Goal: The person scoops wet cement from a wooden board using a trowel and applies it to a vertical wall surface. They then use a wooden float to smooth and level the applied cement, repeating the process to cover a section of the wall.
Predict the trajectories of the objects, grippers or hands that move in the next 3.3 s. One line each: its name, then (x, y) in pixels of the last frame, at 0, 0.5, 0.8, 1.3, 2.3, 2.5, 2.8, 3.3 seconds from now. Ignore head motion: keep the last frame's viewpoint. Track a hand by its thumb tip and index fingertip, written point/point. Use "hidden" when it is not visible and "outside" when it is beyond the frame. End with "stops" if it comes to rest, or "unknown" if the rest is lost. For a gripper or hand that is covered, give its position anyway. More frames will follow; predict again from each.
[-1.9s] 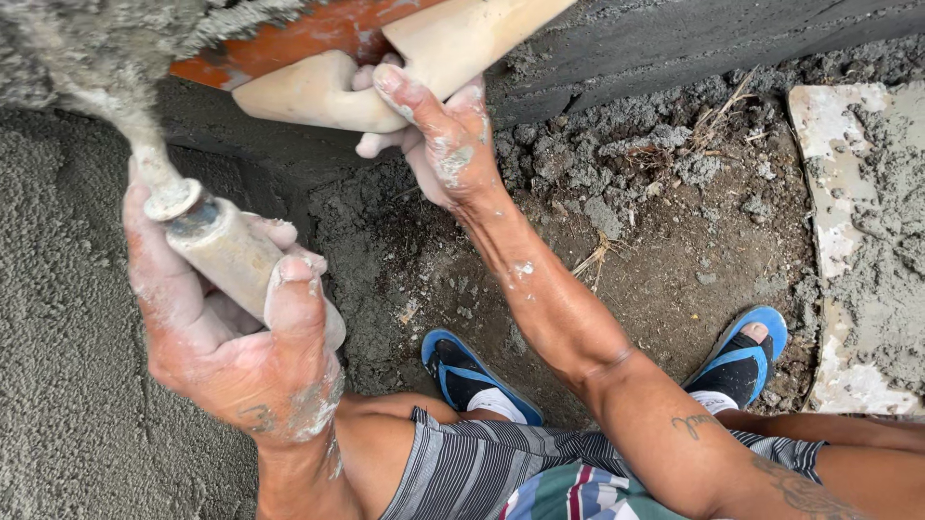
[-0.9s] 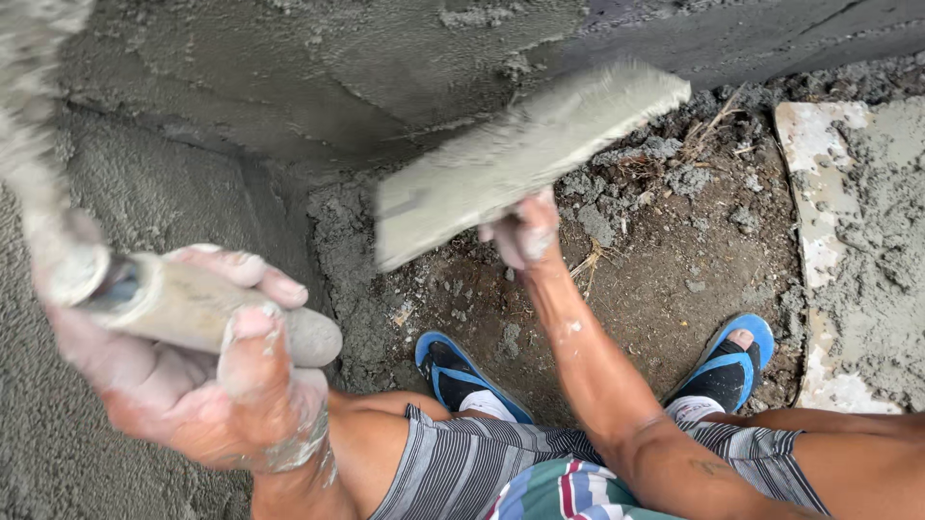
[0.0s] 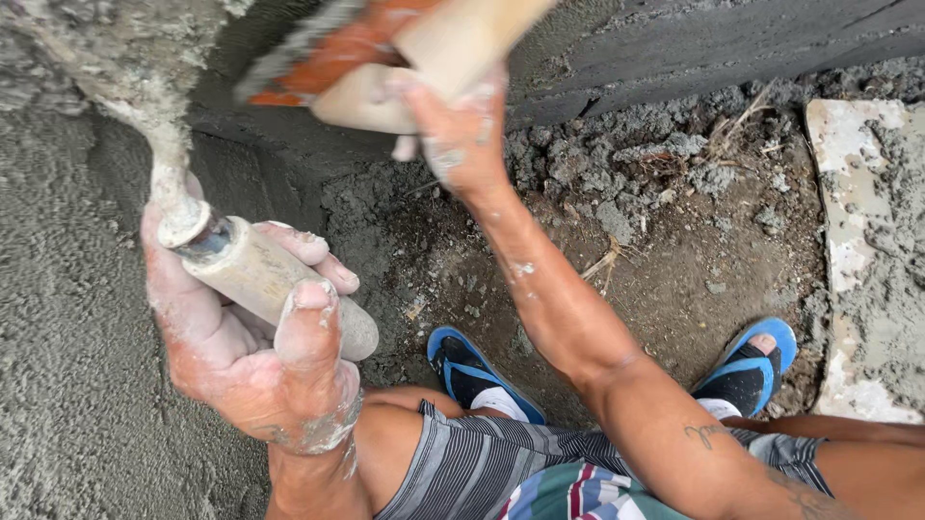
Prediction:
steel trowel with wooden handle: (156, 123) (101, 150) (102, 160) (126, 154) (85, 178) (224, 141) (553, 67) (808, 288)
wooden plastering float: (397, 51) (213, 87) (492, 163) (430, 117) (748, 160) (838, 172) outside (915, 429)
left hand: (306, 277)/(176, 200) (291, 312)/(125, 236) (283, 316)/(136, 243) (277, 302)/(159, 218) (264, 325)/(115, 250) (355, 306)/(220, 212) (532, 254)/(505, 196) (760, 279)/(757, 256)
right hand: (399, 75)/(420, 31) (221, 143)/(253, 61) (477, 177)/(486, 155) (415, 131)/(413, 125) (352, 3)/(329, 8) (841, 54)/(819, 22) outside (887, 437)/(873, 399)

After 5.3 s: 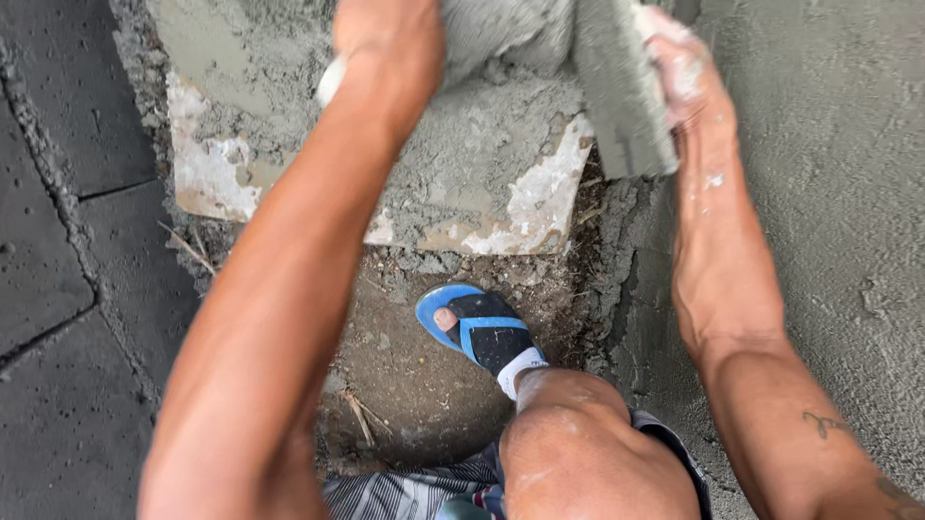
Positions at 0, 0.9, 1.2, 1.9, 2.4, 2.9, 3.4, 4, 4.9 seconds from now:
steel trowel with wooden handle: hidden (389, 159) (420, 162) (411, 199) (166, 476) outside outside outside outside
wooden plastering float: (624, 79) (582, 164) (590, 158) (522, 154) (377, 176) (324, 389) (272, 417) (266, 417) (242, 457)
right hand: (638, 57)/(620, 11) (589, 200)/(599, 155) (582, 211)/(581, 157) (460, 161)/(437, 135) (323, 191)/(298, 169) (303, 399)/(304, 396) (257, 432)/(258, 434) (270, 426)/(271, 424) (257, 470)/(253, 464)

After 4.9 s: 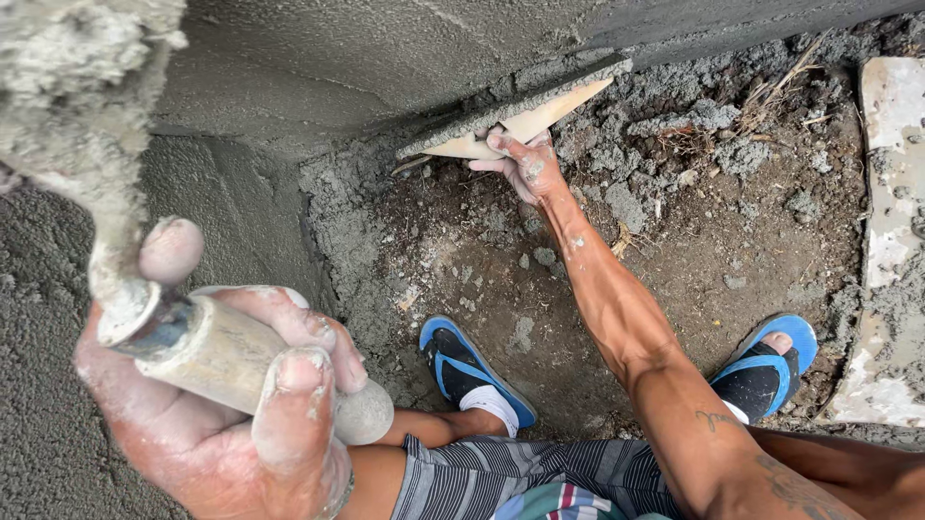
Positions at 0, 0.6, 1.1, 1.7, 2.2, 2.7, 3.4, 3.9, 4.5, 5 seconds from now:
steel trowel with wooden handle: (101, 173) (123, 153) (129, 144) (135, 132) (140, 129) (163, 94) outside outside outside outside
wooden plastering float: (513, 116) (515, 110) (514, 95) (507, 75) (484, 59) (498, 45) (515, 17) (514, 17) (513, 0) (563, 74)
left hand: (299, 327)/(160, 264) (301, 336)/(184, 239) (304, 337)/(193, 236) (306, 337)/(199, 234) (317, 331)/(218, 230) (340, 309)/(255, 201) (359, 280)/(271, 146) (373, 282)/(287, 144) (388, 293)/(302, 158) (368, 280)/(285, 158)
right hand: (494, 134)/(491, 126) (495, 133)/(495, 124) (491, 121)/(493, 107) (479, 109)/(480, 91) (467, 96)/(466, 69) (467, 85)/(462, 61) (472, 63)/(480, 28) (470, 56)/(476, 25) (471, 34)/(479, 11) (506, 130)/(505, 116)

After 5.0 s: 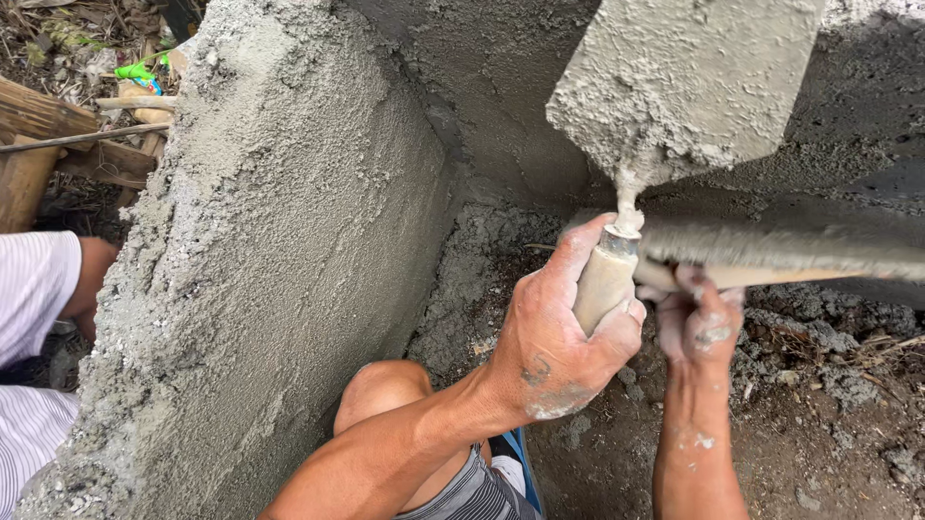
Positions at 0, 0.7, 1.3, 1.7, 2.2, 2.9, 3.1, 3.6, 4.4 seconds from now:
steel trowel with wooden handle: (658, 123) (504, 173) (500, 187) (520, 177) (542, 176) (556, 182) (541, 182) (502, 180) (513, 148)
wooden plastering float: (752, 257) (636, 308) (663, 267) (671, 253) (679, 231) (686, 202) (806, 266) (648, 264) (718, 165)
left hand: (631, 307)/(616, 219) (539, 285)/(483, 222) (543, 289)/(476, 211) (552, 294)/(491, 215) (556, 314)/(511, 230) (576, 310)/(531, 223) (568, 300)/(519, 218) (543, 297)/(494, 215) (548, 256)/(512, 185)
right hand: (685, 273)/(688, 264) (617, 310)/(630, 308) (645, 259)/(650, 260) (651, 252)/(656, 254) (658, 243)/(665, 243) (722, 212)/(725, 208) (803, 289)/(799, 253) (628, 265)/(627, 259) (707, 180)/(693, 166)

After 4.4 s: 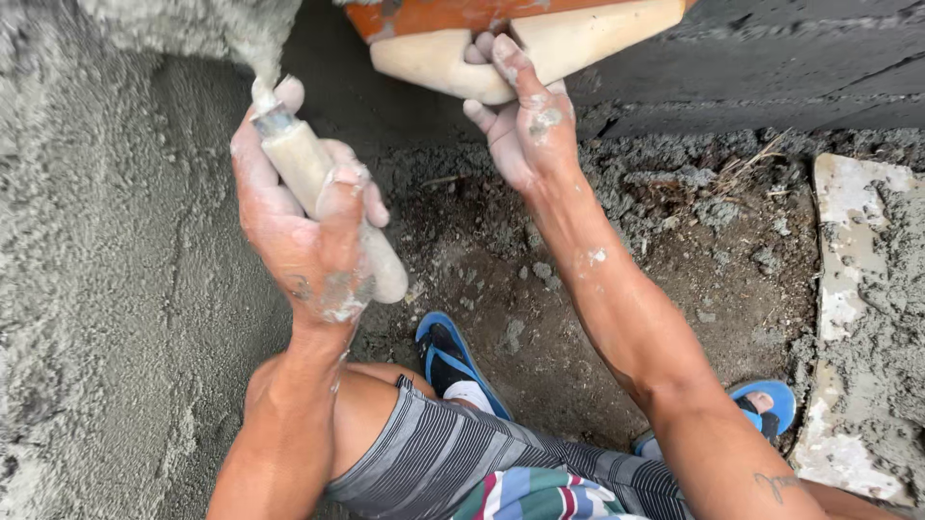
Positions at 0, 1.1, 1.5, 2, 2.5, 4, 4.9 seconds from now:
steel trowel with wooden handle: (260, 58) (788, 128) (735, 175) (787, 342) (857, 362) (780, 255) (367, 81)
wooden plastering float: (517, 32) (735, 233) (845, 269) outside (891, 485) (790, 311) (561, 189)
left hand: (349, 164)/(291, 103) (628, 285)/(658, 214) (624, 290)/(634, 244) (719, 348)/(701, 323) (825, 360)/(808, 357) (642, 271)/(694, 249) (401, 212)/(379, 175)
right hand: (511, 50)/(500, 41) (722, 260)/(710, 262) (808, 320)/(811, 303) outside (884, 495)/(867, 467) (775, 276)/(742, 249) (544, 177)/(541, 165)

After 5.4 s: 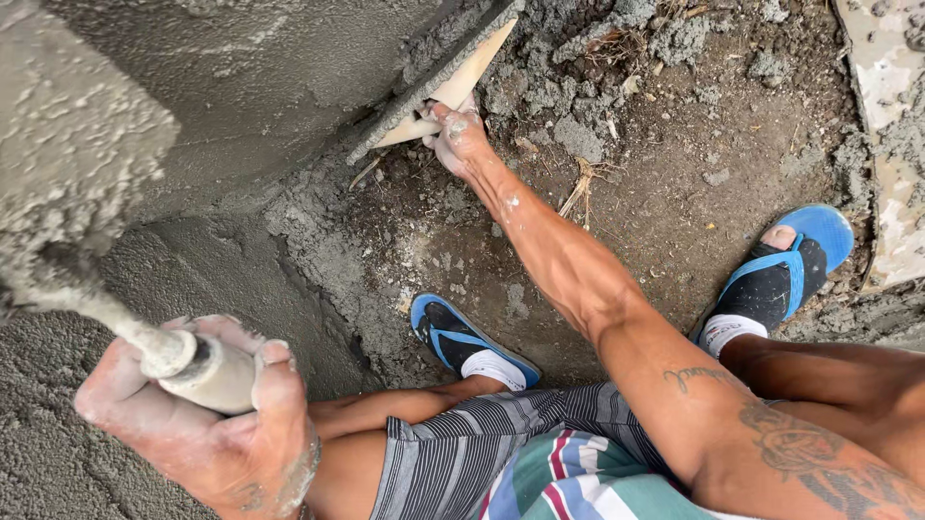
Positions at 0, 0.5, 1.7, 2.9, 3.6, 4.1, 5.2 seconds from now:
steel trowel with wooden handle: (65, 217) (86, 201) (127, 192) (89, 200) (102, 154) (650, 112) outside
wooden plastering float: (441, 84) (432, 76) (367, 73) (435, 72) (346, 69) (907, 93) outside
left hand: (273, 341)/(170, 351) (306, 342)/(205, 322) (302, 343)/(205, 335) (307, 353)/(212, 325) (293, 322)/(214, 303) (545, 242)/(545, 176) outside
right hand: (425, 92)/(434, 74) (425, 91)/(426, 81) (376, 94)/(397, 71) (425, 84)/(420, 83) (340, 117)/(350, 76) (863, 138)/(906, 90) outside/(907, 212)

